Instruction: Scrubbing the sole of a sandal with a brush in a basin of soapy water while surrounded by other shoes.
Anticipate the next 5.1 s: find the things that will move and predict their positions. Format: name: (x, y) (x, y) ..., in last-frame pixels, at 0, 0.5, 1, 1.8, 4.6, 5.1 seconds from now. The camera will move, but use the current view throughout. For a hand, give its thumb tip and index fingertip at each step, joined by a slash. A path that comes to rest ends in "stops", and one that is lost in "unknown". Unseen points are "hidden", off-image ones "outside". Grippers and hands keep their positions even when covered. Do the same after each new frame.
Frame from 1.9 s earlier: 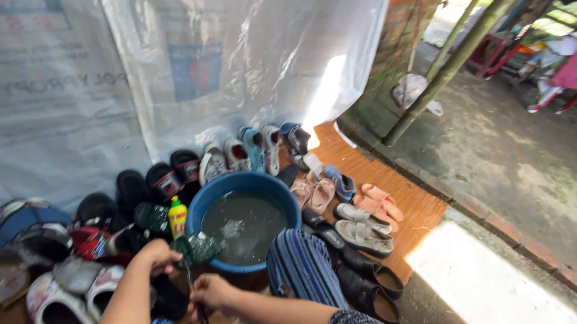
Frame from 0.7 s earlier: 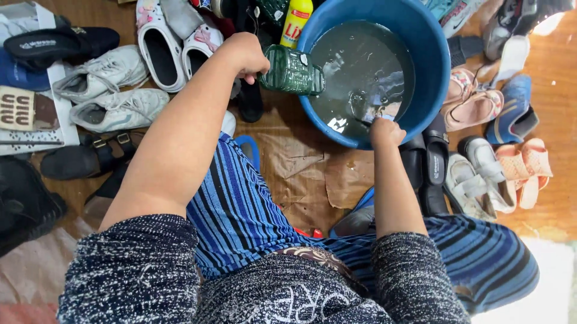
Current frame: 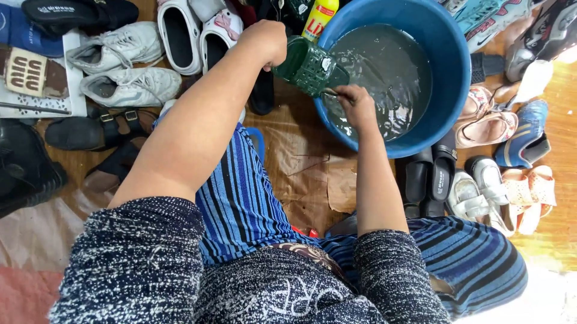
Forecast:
dark green plastic sandal: (309, 67) (311, 62) (312, 60) (313, 57) hidden (326, 110)
dark toothbrush: (332, 93) (326, 83) (328, 76) (323, 82) outside (466, 142)
left hand: (263, 59)/(268, 62) (264, 52)/(269, 61) (274, 57)/(272, 61) (273, 52)/(267, 50) unknown
right hand: (340, 100)/(336, 90) (330, 90)/(325, 79) (332, 84)/(330, 73) (328, 89)/(325, 80) outside (474, 158)/(474, 138)

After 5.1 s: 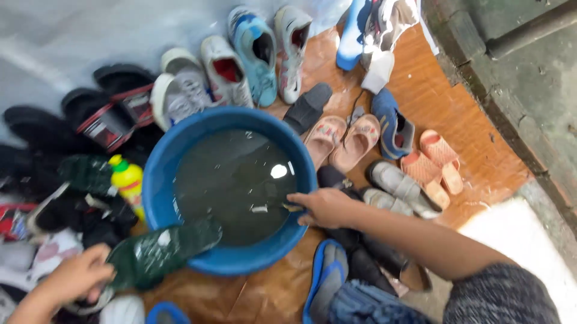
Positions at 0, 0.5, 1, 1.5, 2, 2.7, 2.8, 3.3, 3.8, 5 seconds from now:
dark green plastic sandal: (162, 252) (136, 225) (122, 225) (107, 245) (104, 265) (115, 271) (116, 268) (118, 269) (118, 268) (104, 259)
dark toothbrush: (288, 207) (213, 189) (186, 212) (211, 214) (139, 251) (156, 252) (124, 274) (109, 287) (103, 292) (193, 210)
left hand: (112, 275)/(105, 276) (88, 255)/(81, 263) (66, 246)/(65, 255) (47, 274)/(44, 289) (57, 292)/(51, 294) (59, 298)/(57, 286) (60, 298)/(57, 287) (71, 298)/(61, 285) (71, 295)/(60, 285) (50, 296)/(44, 302)
right hand: (304, 218)/(294, 197) (225, 198)/(225, 192) (201, 222)/(190, 212) (225, 222)/(217, 214) (170, 264)/(156, 247) (180, 266)/(168, 254) (157, 282)/(140, 271) (144, 292)/(123, 283) (137, 293)/(118, 286) (212, 227)/(208, 216)

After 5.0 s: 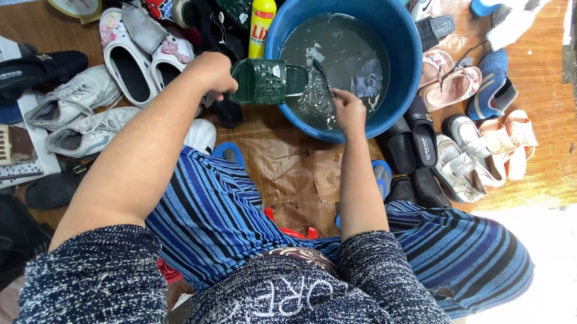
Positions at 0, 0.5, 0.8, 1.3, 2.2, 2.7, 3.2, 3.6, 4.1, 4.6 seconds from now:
dark green plastic sandal: (267, 82) (266, 80) (262, 79) (264, 81) (273, 64) stops
dark toothbrush: (326, 82) (299, 85) (310, 92) (286, 99) (337, 105) (318, 81) (307, 84) (300, 80) (317, 84) (336, 97)
left hand: (227, 90)/(221, 93) (226, 90)/(217, 97) (225, 85)/(218, 85) (223, 92)/(228, 82) (237, 73)/(233, 66) (238, 70)/(233, 63) (243, 71)/(235, 64) (243, 72)/(235, 64) (241, 73)/(234, 65) (238, 74)/(233, 68)
right hand: (336, 103)/(335, 94) (308, 105)/(307, 94) (316, 108)/(315, 100) (296, 112)/(293, 103) (348, 115)/(345, 114) (324, 100)/(324, 92) (311, 102)/(312, 91) (310, 100)/(307, 87) (321, 101)/(322, 92) (344, 110)/(341, 105)

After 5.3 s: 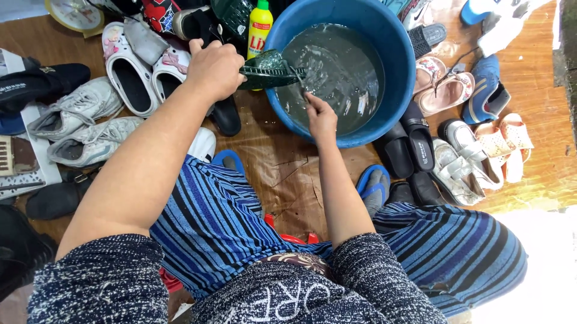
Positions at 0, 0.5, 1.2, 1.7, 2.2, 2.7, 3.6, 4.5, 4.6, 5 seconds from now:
dark green plastic sandal: (270, 71) (274, 78) (274, 88) (275, 90) (274, 88) (274, 90) (269, 74) stops
dark toothbrush: (302, 87) (311, 81) (305, 92) (295, 84) (290, 81) (299, 73) (316, 82) (297, 87) (284, 87) (307, 91)
left hand: (241, 77)/(237, 72) (239, 71)/(244, 72) (246, 75)/(246, 77) (250, 78)/(249, 80) (248, 80)/(247, 82) (246, 81)/(246, 82) (239, 76)/(236, 68) (233, 77)/(231, 69) stops
right hand: (308, 106)/(307, 95) (324, 102)/(320, 91) (318, 110)/(313, 99) (309, 100)/(304, 88) (302, 89)/(297, 81) (314, 76)/(309, 75) (329, 102)/(326, 92) (307, 105)/(304, 92) (301, 106)/(296, 93) (319, 109)/(317, 98)

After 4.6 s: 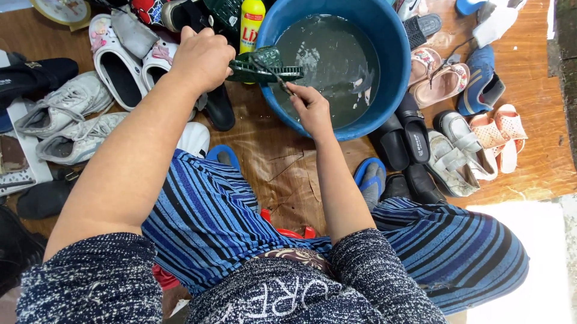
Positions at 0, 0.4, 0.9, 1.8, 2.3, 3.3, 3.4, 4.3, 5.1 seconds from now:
dark green plastic sandal: (262, 67) (261, 66) (260, 65) (261, 66) (261, 64) (263, 79) (263, 77) (254, 66) (247, 70)
dark toothbrush: (279, 80) (303, 84) (302, 80) (299, 86) (301, 82) (294, 78) (284, 81) (314, 75) (277, 94)
left hand: (226, 70)/(224, 61) (224, 70)/(224, 63) (213, 72)/(216, 68) (219, 69)/(218, 61) (220, 70)/(221, 60) (227, 60)/(226, 61) (224, 59)/(226, 59) (237, 55)/(225, 51) (214, 61)/(205, 62)
right hand: (297, 100)/(292, 86) (316, 103)/(313, 92) (313, 98)/(311, 89) (311, 101)/(308, 90) (313, 101)/(310, 89) (312, 96)/(307, 84) (306, 99)/(300, 87) (326, 98)/(321, 84) (289, 108)/(282, 94)

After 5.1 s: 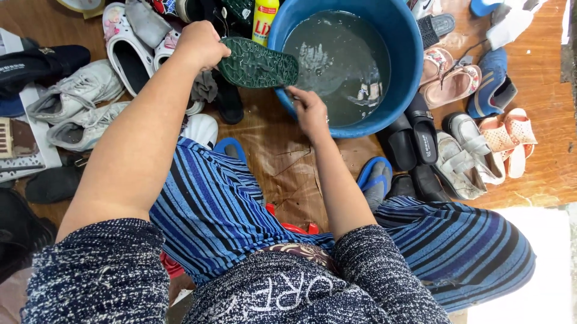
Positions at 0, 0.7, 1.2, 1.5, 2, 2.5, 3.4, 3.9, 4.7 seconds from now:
dark green plastic sandal: (257, 64) (256, 65) (302, 84) (352, 81) (408, 77) (427, 89) (428, 112) stops
dark toothbrush: (287, 89) (329, 87) (322, 58) (347, 72) (324, 47) (326, 80) (362, 101) (383, 113) (405, 120)
left hand: (224, 53)/(216, 54) (229, 51)/(222, 41) (318, 62)/(317, 61) (345, 69)/(350, 71) (324, 63)/(331, 58) (320, 101)/(323, 96) (320, 100)/(319, 103) (369, 123)/(374, 119) (390, 133)/(392, 128)
right hand: (298, 104)/(292, 89) (336, 105)/(336, 93) (325, 81)/(357, 49) (346, 94)/(361, 55) (424, 89)/(431, 83) (447, 106)/(451, 98) (449, 125)/(453, 128) (450, 127)/(453, 128) (447, 128)/(447, 128)

